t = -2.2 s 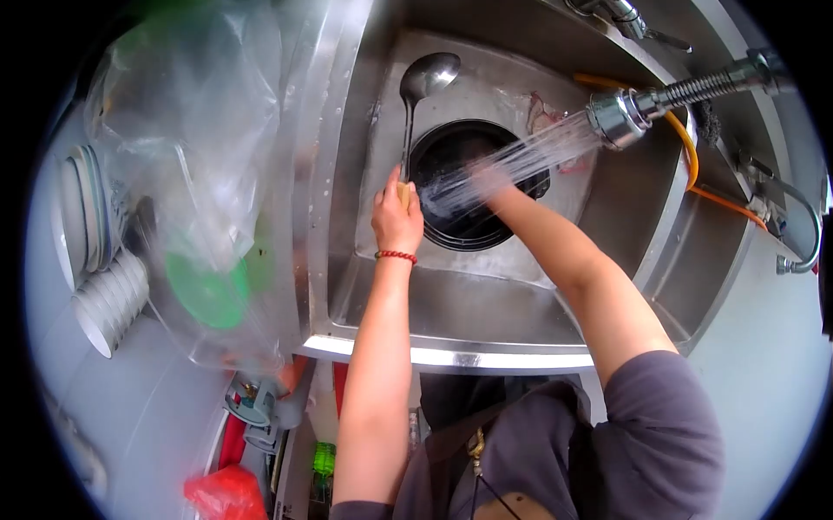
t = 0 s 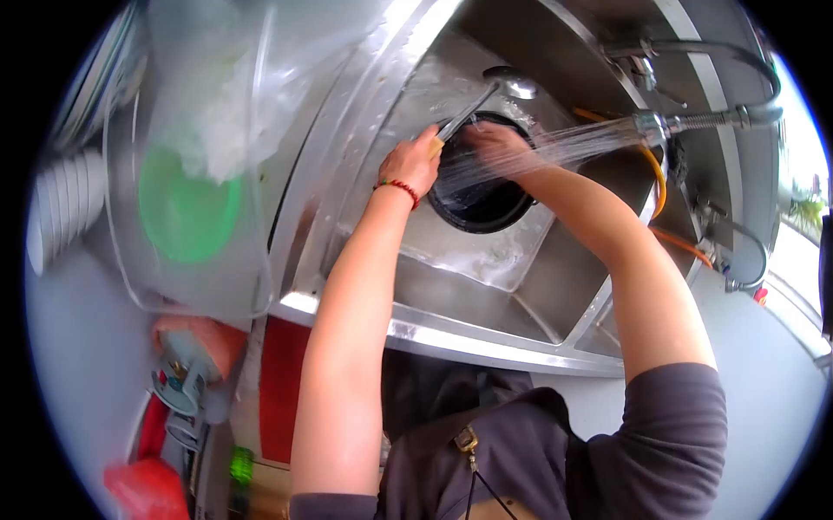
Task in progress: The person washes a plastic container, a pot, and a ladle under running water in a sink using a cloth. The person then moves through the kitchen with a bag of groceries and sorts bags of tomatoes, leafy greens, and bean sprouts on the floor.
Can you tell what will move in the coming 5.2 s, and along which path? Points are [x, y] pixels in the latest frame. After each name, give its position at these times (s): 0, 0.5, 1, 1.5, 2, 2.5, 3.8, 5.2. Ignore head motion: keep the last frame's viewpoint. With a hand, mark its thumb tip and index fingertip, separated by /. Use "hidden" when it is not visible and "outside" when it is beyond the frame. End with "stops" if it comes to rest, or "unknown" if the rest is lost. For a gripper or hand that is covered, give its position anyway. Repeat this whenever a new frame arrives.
black pot: [482, 173] [457, 166] [465, 170] [487, 168] [490, 171] [501, 172] [498, 172] [547, 146]
metal ladle with wooden handle: [478, 104] [451, 99] [465, 107] [465, 98] [444, 88] [453, 89] [451, 89] [446, 175]
grey dishcloth: [469, 134] [507, 137] [473, 155] [440, 174] hidden hidden [422, 178] hidden
left hand: [437, 154]/[436, 130] [423, 155]/[420, 129] [427, 153]/[426, 127] [437, 148]/[426, 129] [432, 143]/[411, 132] [445, 148]/[426, 136] [447, 147]/[423, 137] [457, 295]/[452, 277]
right hand: [496, 142]/[488, 137] [501, 126]/[489, 115] [466, 154]/[459, 147] [453, 179]/[452, 176] [498, 130]/[499, 122] [503, 247]/[505, 237] [449, 179]/[455, 169] [590, 167]/[568, 147]

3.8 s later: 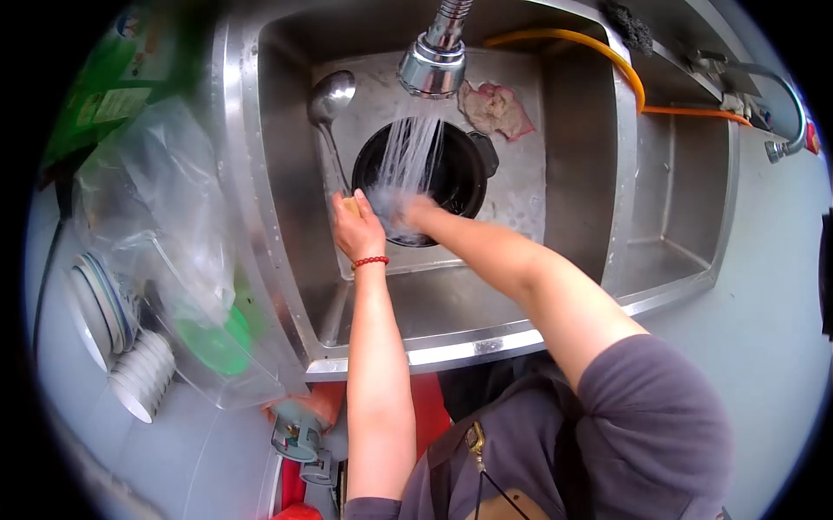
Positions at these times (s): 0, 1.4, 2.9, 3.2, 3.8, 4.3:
black pot: [419, 179] [408, 149] [430, 187] stops
metal ladle with wooden handle: [329, 140] [305, 274] [435, 253] [455, 227] [454, 230] [446, 209]
grey dishcloth: [388, 204] hidden [540, 77] [514, 72] stops
left hand: [358, 191]/[340, 193] [372, 351]/[369, 335] [454, 280]/[464, 275] [460, 277]/[457, 280] [415, 189]/[414, 183] [391, 199]/[377, 186]
right hand: [400, 199]/[406, 183] [492, 118]/[453, 116] [533, 145]/[544, 109] [440, 219]/[430, 213] [439, 217]/[434, 230] [443, 210]/[450, 228]

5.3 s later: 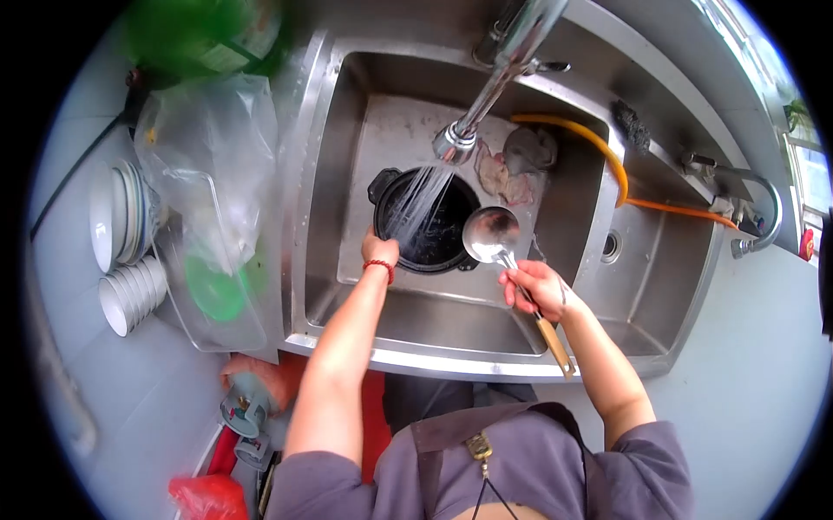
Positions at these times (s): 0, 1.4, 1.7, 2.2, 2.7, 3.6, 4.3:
black pot: [427, 220] [490, 267] [490, 290] [450, 298] [289, 457] [203, 371] [187, 324]
metal ladle with wooden handle: [515, 276] [598, 112] [627, 207] outside [269, 434] [146, 321] [146, 321]
clear rectangular plastic container: [217, 266] [217, 266] [217, 266] [217, 266] [217, 266] [204, 249] [198, 223]
left hand: [389, 247]/[384, 228] [476, 297]/[485, 279] [472, 317]/[481, 299] [410, 362]/[405, 336] [283, 482]/[263, 461] [213, 410]/[203, 399] [186, 372]/[184, 359]
right hand: [511, 274]/[504, 286] [574, 106]/[570, 85] [621, 194]/[625, 167] [607, 506]/[604, 495] [274, 490]/[275, 483] [261, 334]/[253, 321] [245, 328]/[241, 291]

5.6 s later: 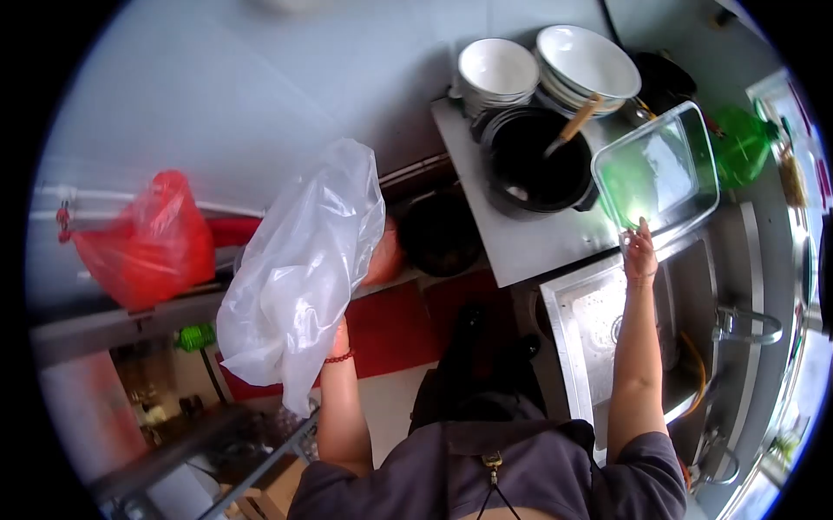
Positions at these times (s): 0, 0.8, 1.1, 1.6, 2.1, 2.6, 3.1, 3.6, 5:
clear rectangular plastic container: [656, 173] [676, 264] [664, 393] [598, 369] [441, 399] [252, 455] [203, 417] [173, 422] [131, 375]
translucent plastic bag: [302, 273] [312, 230] [315, 232] [312, 229] [312, 229] [312, 229] [312, 229] hidden hidden
left hand: [301, 296]/[311, 273] [307, 251]/[316, 255] [324, 269]/[330, 277] [595, 385]/[594, 369] [392, 456]/[381, 437] [261, 484]/[259, 478] [206, 435]/[209, 430] [174, 429]/[177, 430] [129, 388]/[131, 386]
right hand: [637, 239]/[638, 218] [647, 333]/[650, 318] [612, 413]/[614, 381] [584, 431]/[590, 410] [655, 403]/[665, 393] [333, 387]/[329, 382] [169, 337]/[170, 333] [143, 401]/[143, 404] [128, 371]/[130, 367]

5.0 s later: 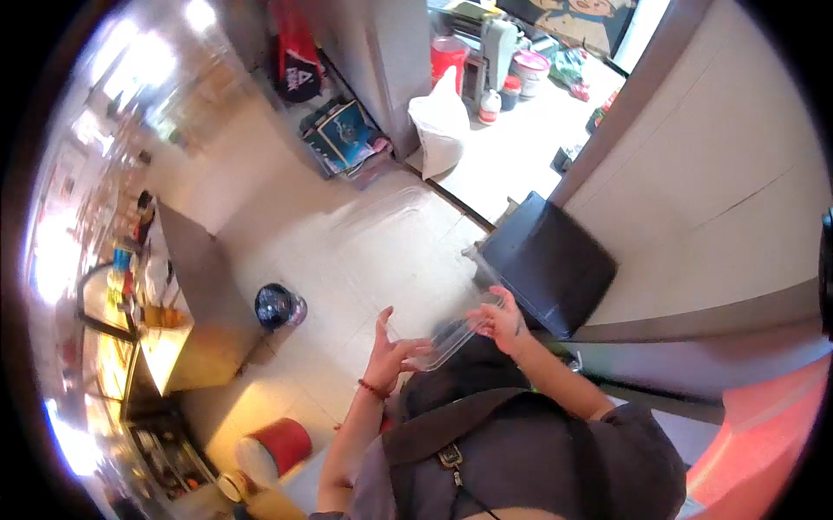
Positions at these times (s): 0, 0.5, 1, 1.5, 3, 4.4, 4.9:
clear rectangular plastic container: [416, 276] [457, 171] [505, 107] [555, 81] [682, 102] hidden hidden
green printed food packet: hidden hidden hidden [717, 140] [717, 140] [791, 242] [797, 282]
left hand: [415, 344]/[392, 314] [388, 177]/[388, 171] [439, 34]/[456, 25] [550, 31]/[559, 30] [633, 76]/[634, 78] [786, 231]/[787, 235] [790, 265]/[791, 266]
right hand: [484, 305]/[486, 294] [479, 202]/[483, 203] [511, 119]/[510, 125] [564, 89]/[571, 98] [670, 99]/[672, 111] [789, 250]/[790, 251] [794, 280]/[794, 279]

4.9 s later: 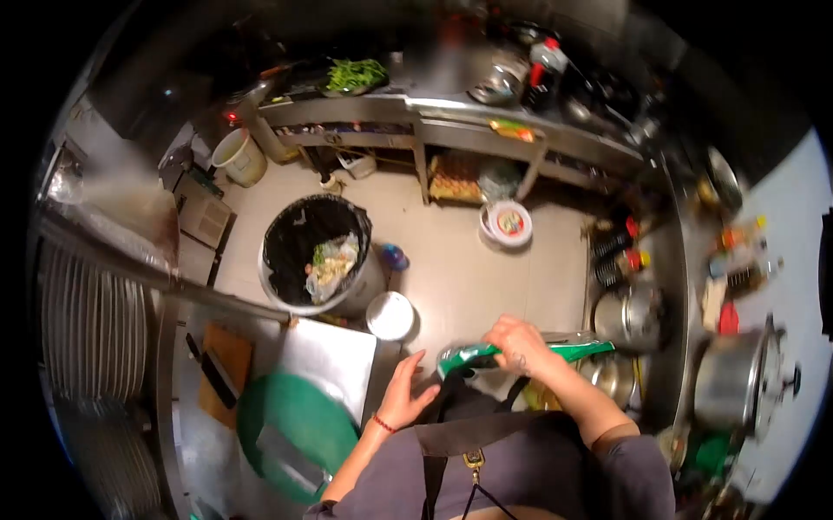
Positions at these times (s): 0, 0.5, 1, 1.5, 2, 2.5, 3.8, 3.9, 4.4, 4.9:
green printed food packet: [521, 354] [384, 104] [279, 116] [224, 158] [186, 196] [181, 214] [159, 184] [149, 192] [125, 244] [115, 323]
left hand: [436, 389]/[423, 354] [360, 148]/[364, 133] [264, 135]/[262, 133] [213, 173]/[211, 172] [181, 198]/[178, 200] [170, 214]/[166, 216] [158, 204]/[158, 204] [147, 211]/[148, 212] [100, 239]/[94, 246] [64, 283]/[56, 278]
right hand: [501, 355]/[488, 343] [407, 100]/[393, 77] [319, 64]/[317, 63] [251, 110]/[247, 109] [228, 131]/[229, 129] [240, 132]/[243, 135] [166, 175]/[162, 183] [156, 182]/[154, 191] [121, 227]/[121, 229] [112, 310]/[113, 313]

